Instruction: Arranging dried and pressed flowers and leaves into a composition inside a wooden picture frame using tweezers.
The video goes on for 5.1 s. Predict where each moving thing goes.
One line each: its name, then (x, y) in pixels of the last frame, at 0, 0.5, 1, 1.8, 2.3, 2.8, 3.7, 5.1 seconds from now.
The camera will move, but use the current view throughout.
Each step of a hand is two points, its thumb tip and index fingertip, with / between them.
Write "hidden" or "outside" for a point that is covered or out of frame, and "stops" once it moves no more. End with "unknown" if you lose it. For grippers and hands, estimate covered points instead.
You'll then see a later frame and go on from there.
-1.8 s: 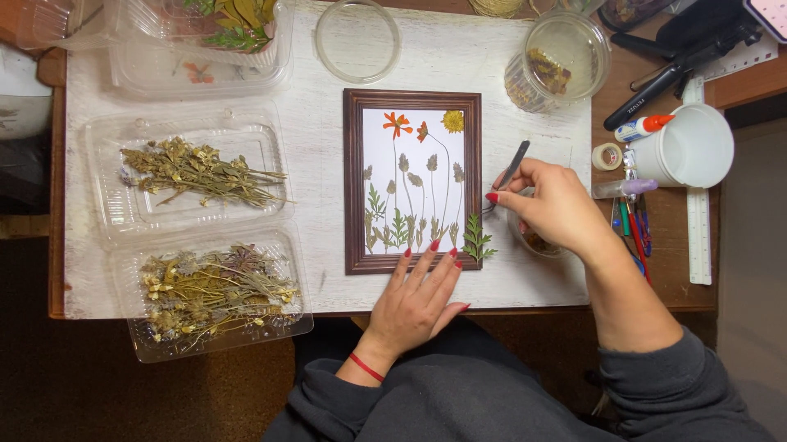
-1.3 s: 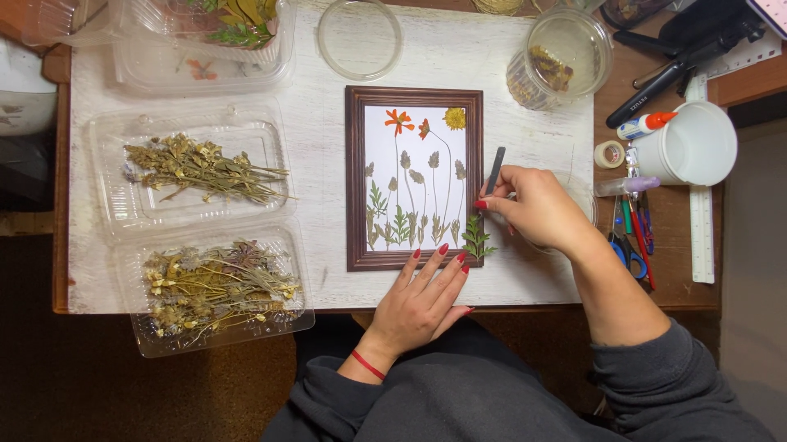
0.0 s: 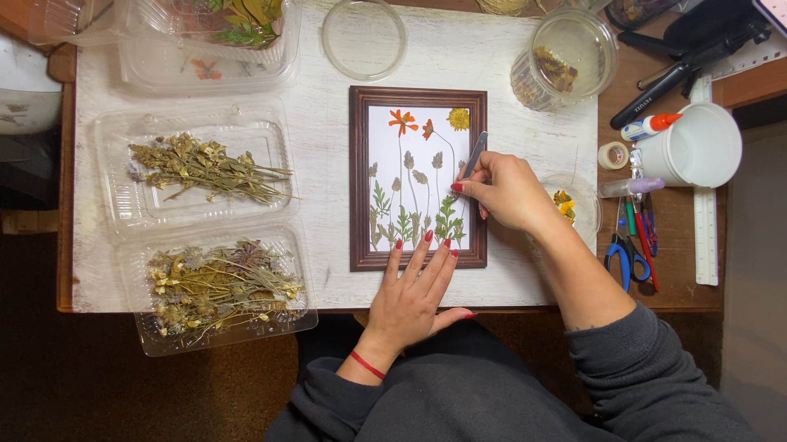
metal tweezers: (471, 165) (509, 153) (545, 261) (487, 272) (427, 158) (401, 141) (489, 154) (396, 150)
left hand: (471, 316)/(450, 255) (471, 320)/(453, 258) (456, 315)/(431, 255) (428, 320)/(394, 257) (424, 318)/(386, 256) (425, 293)/(373, 229) (435, 307)/(398, 242) (433, 318)/(404, 253)
right hand: (458, 187)/(476, 189) (497, 171)/(501, 162) (527, 263)/(532, 252) (476, 272)/(475, 261) (417, 177)/(421, 169) (394, 165)/(403, 152) (478, 171)/(486, 169) (390, 171)/(406, 167)

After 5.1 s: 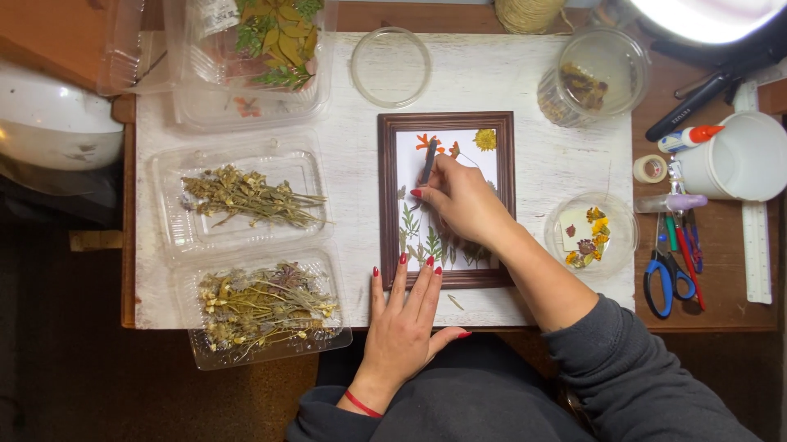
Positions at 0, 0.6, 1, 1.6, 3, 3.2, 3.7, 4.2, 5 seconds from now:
metal tweezers: (425, 171) (426, 177) (430, 181) (429, 186) (438, 176) (439, 177) (446, 169) (441, 200) (430, 211)
narrow green pressed leaf: (409, 222) (409, 222) (409, 222) (409, 222) (416, 226) (418, 228) (412, 212) (418, 248) (414, 251)
left hand: (463, 335)/(434, 271) (462, 334)/(433, 272) (463, 334)/(434, 272) (465, 334)/(434, 272) (465, 336)/(431, 270) (466, 337)/(431, 270) (464, 335)/(429, 271) (456, 355)/(426, 296) (456, 343)/(420, 278)
right hand: (420, 192)/(435, 187) (416, 199)/(433, 199) (421, 200)/(434, 197) (420, 204)/(436, 204) (425, 198)/(439, 195) (427, 200)/(440, 196) (430, 185)/(438, 180) (427, 221)/(439, 213) (421, 230)/(432, 222)

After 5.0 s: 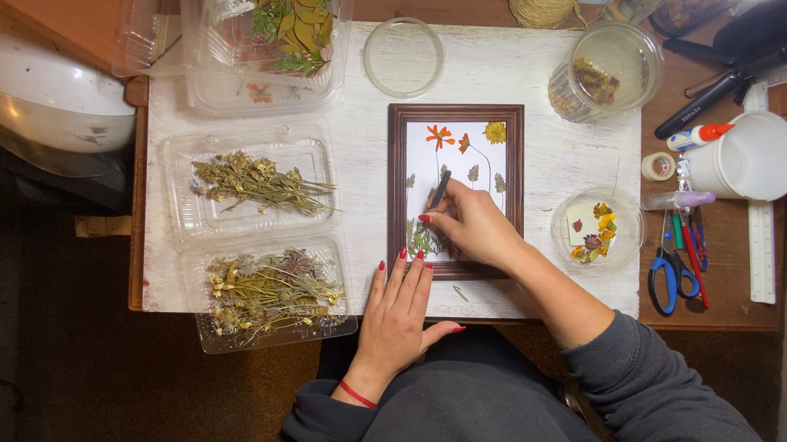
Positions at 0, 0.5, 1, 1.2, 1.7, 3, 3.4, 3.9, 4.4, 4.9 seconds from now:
metal tweezers: (437, 199) (517, 178) (488, 193) (445, 182) (435, 186) (430, 159) (428, 158) (423, 170) (424, 168) (457, 161)
narrow green pressed leaf: (419, 238) (423, 234) (423, 234) (423, 234) (420, 238) (417, 207) (418, 208) (414, 222) (416, 218) (418, 215)
left hand: (459, 330)/(424, 266) (460, 337)/(426, 271) (458, 328)/(425, 265) (458, 326)/(424, 263) (458, 329)/(422, 266) (465, 323)/(432, 258) (465, 324)/(432, 259) (464, 325)/(433, 260) (465, 325)/(431, 259) (470, 305)/(430, 240)
right hand: (427, 217)/(437, 210) (498, 195)/(505, 186) (477, 211)/(486, 207) (438, 203)/(449, 198) (428, 208)/(439, 205) (422, 179)/(436, 175) (421, 179)/(430, 177) (417, 190)/(428, 190) (418, 189)/(427, 185) (448, 179)/(457, 173)

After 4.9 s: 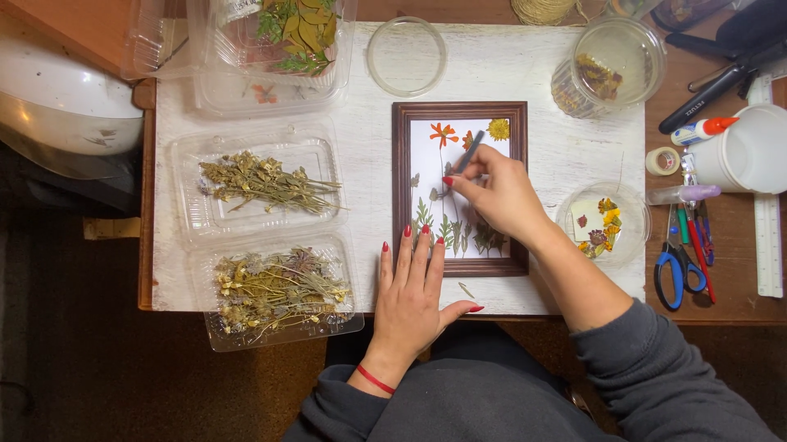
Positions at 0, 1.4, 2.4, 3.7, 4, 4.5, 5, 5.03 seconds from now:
metal tweezers: (461, 163) (465, 163) (539, 186) (513, 232) (514, 232) (513, 231) (518, 225) (518, 225)
left hand: (477, 307)/(436, 243) (474, 307)/(434, 238) (473, 330)/(440, 263) (490, 340)/(468, 271) stops
right hand: (453, 181)/(462, 175) (456, 184)/(462, 181) (524, 199)/(531, 191) (503, 247)/(514, 244) (503, 247)/(514, 244) (501, 246)/(517, 248) (503, 241)/(514, 241) (503, 241)/(513, 241)

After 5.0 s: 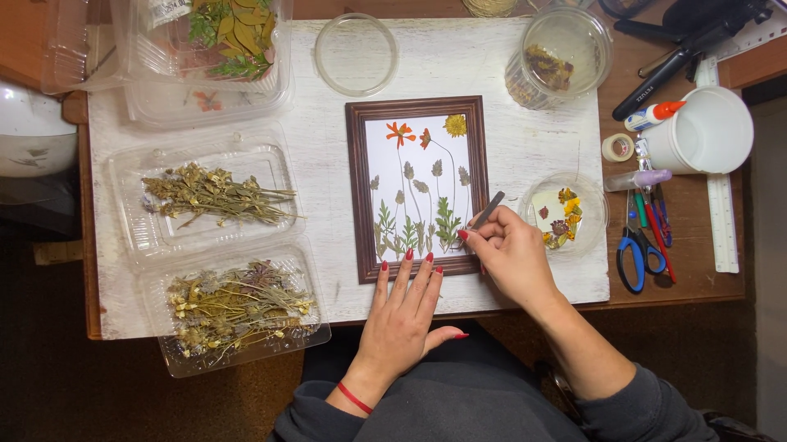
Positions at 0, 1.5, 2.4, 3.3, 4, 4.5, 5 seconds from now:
metal tweezers: (482, 217) (488, 227) (507, 213) (346, 53) outside outside outside
left hand: (461, 337)/(435, 269) (479, 319)/(448, 232) (448, 343)/(393, 252) (144, 282)/(102, 255) (107, 290)/(66, 277) (112, 288)/(77, 275) (119, 285)/(76, 274)
right hand: (468, 235)/(478, 234) (469, 239)/(484, 237) (493, 227)/(499, 213) (325, 66)/(331, 58) outside (159, 9)/outside (159, 9)/outside

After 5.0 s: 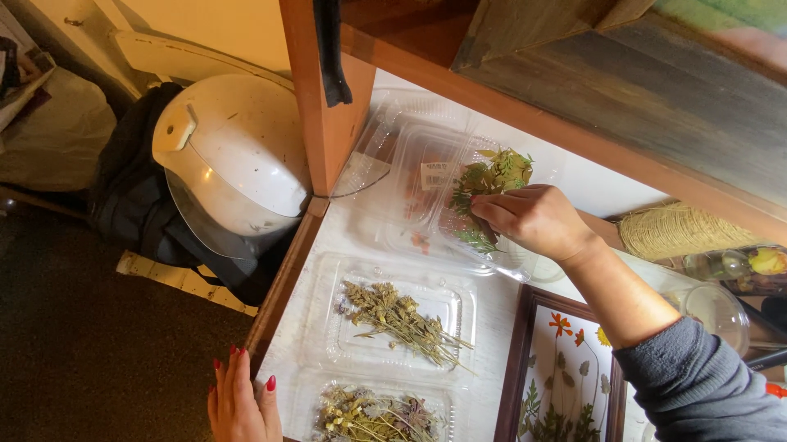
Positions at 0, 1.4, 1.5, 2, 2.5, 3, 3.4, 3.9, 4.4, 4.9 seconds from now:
metal tweezers: (498, 203) (535, 178) (578, 214) outside outside outside outside (637, 434) outside outside
small green leaf sprig: hidden (488, 204) (520, 232) outside outside outside outside outside outside outside
left hand: (273, 378)/(241, 351) (290, 377)/(256, 349) (308, 378)/(289, 351) outside/(572, 436) outside outside outside outside outside outside
right hand: (491, 217)/(478, 205) (531, 193)/(528, 182) (559, 230)/(557, 224) outside outside outside outside (621, 440)/(624, 436) outside outside

